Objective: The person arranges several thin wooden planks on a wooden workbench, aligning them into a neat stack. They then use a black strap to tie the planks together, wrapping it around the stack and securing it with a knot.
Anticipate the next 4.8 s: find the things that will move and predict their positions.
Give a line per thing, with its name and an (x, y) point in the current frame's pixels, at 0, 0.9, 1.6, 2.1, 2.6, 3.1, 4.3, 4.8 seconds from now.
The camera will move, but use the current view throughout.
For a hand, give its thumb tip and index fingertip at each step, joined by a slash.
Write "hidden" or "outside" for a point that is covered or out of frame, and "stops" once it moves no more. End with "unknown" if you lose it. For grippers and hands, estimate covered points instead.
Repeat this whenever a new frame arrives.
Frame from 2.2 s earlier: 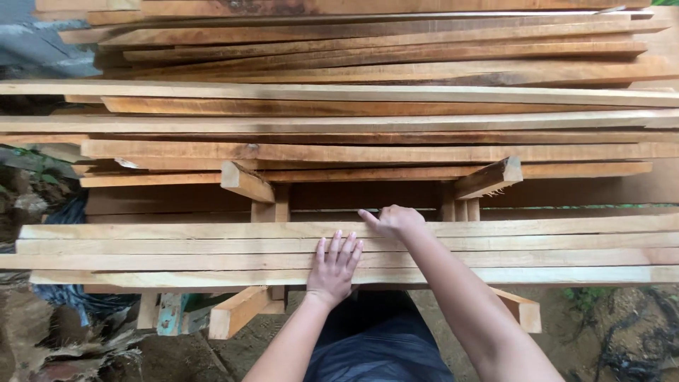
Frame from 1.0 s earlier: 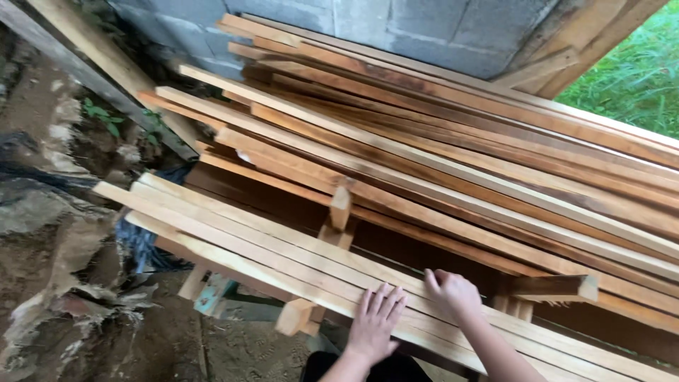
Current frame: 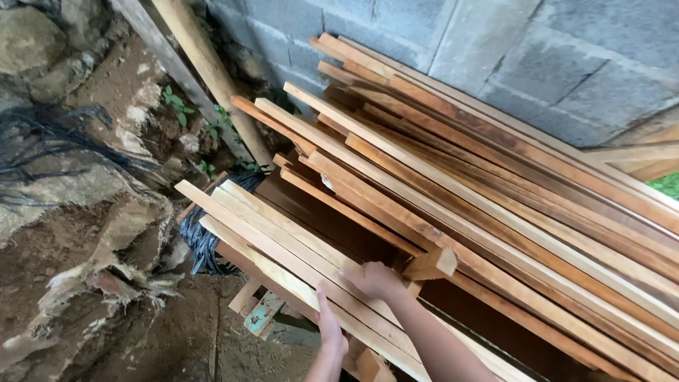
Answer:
bundle of pale wooden planks: (416, 342) (397, 333) (432, 340) (432, 340) (432, 340) (432, 340) (432, 340) (394, 319)
black strap: hidden hidden hidden hidden hidden (235, 259) (342, 237) (388, 291)
left hand: (317, 290)/(318, 301) (328, 282)/(325, 295) (271, 293)/(270, 292) (218, 246)/(221, 242) (218, 246)/(228, 227) (220, 243)/(228, 227) (298, 297)/(295, 293) (304, 298)/(326, 293)
right hand: (341, 273)/(365, 268) (335, 265)/(342, 267) (270, 256)/(276, 246) (250, 249)/(252, 246) (242, 229)/(253, 233) (256, 256)/(261, 255) (382, 252)/(383, 249) (359, 235)/(358, 252)

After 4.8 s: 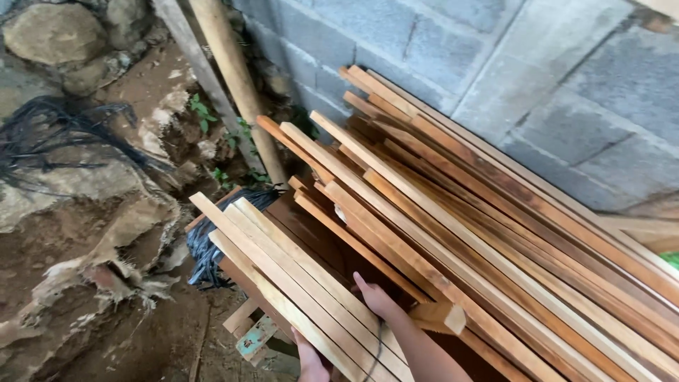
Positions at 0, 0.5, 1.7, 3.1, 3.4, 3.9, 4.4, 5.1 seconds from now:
bundle of pale wooden planks: (384, 369) (378, 360) outside stops
black strap: (380, 337) (385, 336) (357, 363) (371, 313) (367, 304) (362, 316) (360, 326) (362, 310)
right hand: (355, 275)/(353, 291) (346, 289)/(343, 306) (374, 316)/(369, 306) (366, 320)/(363, 314) (366, 316)/(362, 313) (370, 304)/(367, 305) (370, 316)/(367, 311) (376, 297)/(369, 298)

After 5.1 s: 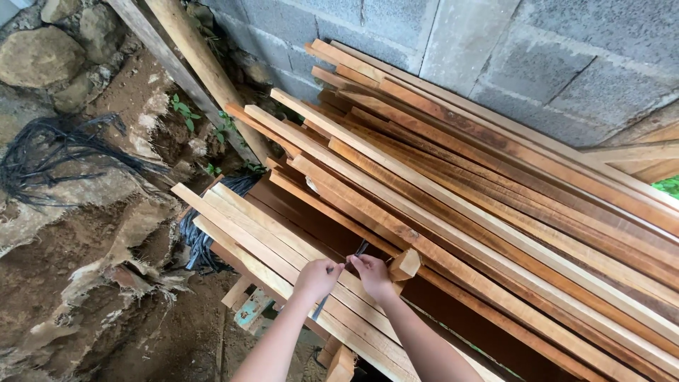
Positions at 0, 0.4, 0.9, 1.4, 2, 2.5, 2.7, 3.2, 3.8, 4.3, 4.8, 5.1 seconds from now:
black strap: (339, 271) (343, 276) (343, 275) (338, 277) (341, 287) (345, 279) (344, 273) (342, 286) (341, 287) (343, 276) (343, 272) (344, 270)
left hand: (341, 268)/(332, 278) (338, 286)/(333, 304) (336, 285)/(330, 305) (330, 287)/(325, 307) (335, 296)/(327, 315) (343, 281)/(338, 294) (349, 274)/(342, 288) (334, 295)/(326, 316) (331, 294)/(330, 308) (346, 236)/(342, 243) (335, 264)/(338, 268) (335, 261)/(336, 265)

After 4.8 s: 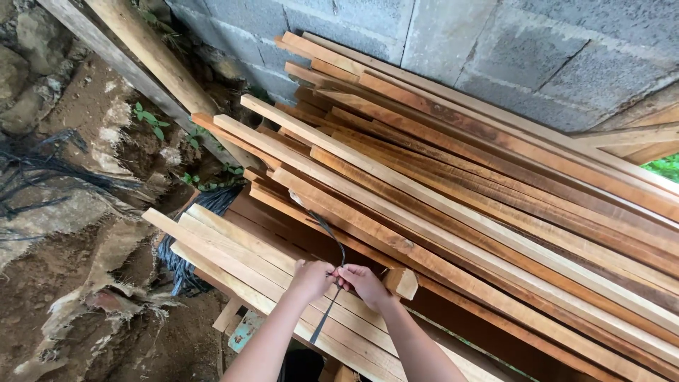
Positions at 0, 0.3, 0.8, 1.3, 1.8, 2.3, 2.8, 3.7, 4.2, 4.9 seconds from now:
left hand: (329, 280)/(332, 283) (328, 278)/(330, 281) (337, 269)/(335, 276) (343, 272)/(340, 273) (345, 271)/(342, 274) (336, 270)/(333, 272) (349, 265)/(342, 264) (345, 278)/(341, 279) (343, 281)/(340, 281) (296, 302)/(288, 314)
right hand: (340, 270)/(335, 278) (341, 270)/(337, 277) (343, 272)/(344, 269) (349, 275)/(346, 276) (342, 281)/(347, 281) (353, 307)/(360, 309) (346, 272)/(347, 271) (355, 248)/(354, 259) (356, 250)/(354, 260) (317, 299)/(335, 297)

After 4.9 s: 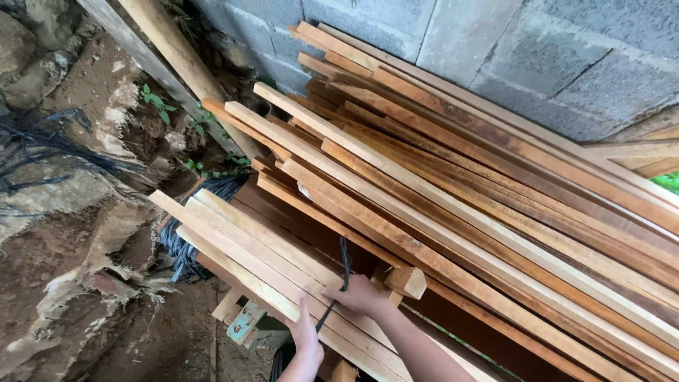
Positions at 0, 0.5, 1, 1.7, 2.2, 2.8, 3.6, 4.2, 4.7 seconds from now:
bundle of pale wooden planks: (390, 348) (391, 347) (400, 341) (432, 343) stops
black strap: hidden hidden hidden hidden hidden (213, 260) (374, 284) (422, 329) (427, 324)
left hand: (302, 295)/(292, 307) (304, 292)/(298, 299) (312, 291)/(296, 293) (223, 280)/(220, 267) (196, 262)/(202, 246) (196, 265)/(203, 242) (242, 278)/(237, 278) (356, 312)/(339, 263) (359, 308)/(342, 258)
right hand: (324, 293)/(341, 292) (323, 289)/(334, 287) (334, 271)/(354, 244) (220, 290)/(222, 281) (232, 254)/(240, 245) (219, 255)/(227, 256) (362, 290)/(375, 298) (425, 341)/(421, 343) (430, 333)/(426, 333)

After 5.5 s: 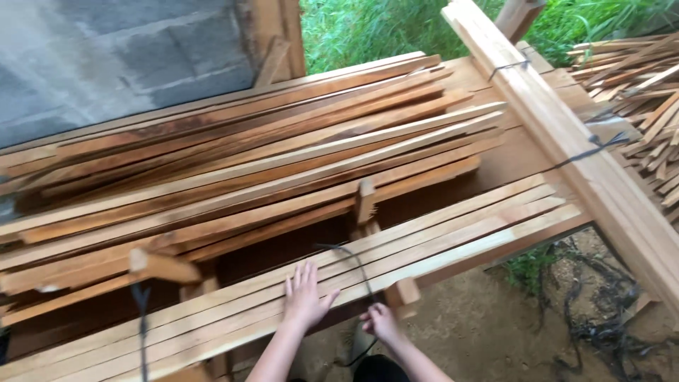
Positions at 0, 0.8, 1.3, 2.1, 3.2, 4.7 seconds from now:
bundle of pale wooden planks: (281, 302) (305, 294) (311, 295) (320, 285) stops
black strap: (368, 289) (377, 269) (386, 276) (358, 240) (357, 198) (321, 259)
left hand: (337, 291)/(312, 261) (362, 248)/(348, 254) (367, 253)/(351, 261) (364, 290)/(354, 245) (369, 295)/(353, 252) (372, 271)/(358, 244)
right hand: (370, 304)/(365, 311) (364, 271)/(354, 289) (373, 279)/(362, 292) (354, 239)/(356, 246) (355, 209)/(360, 222) (367, 307)/(363, 302)

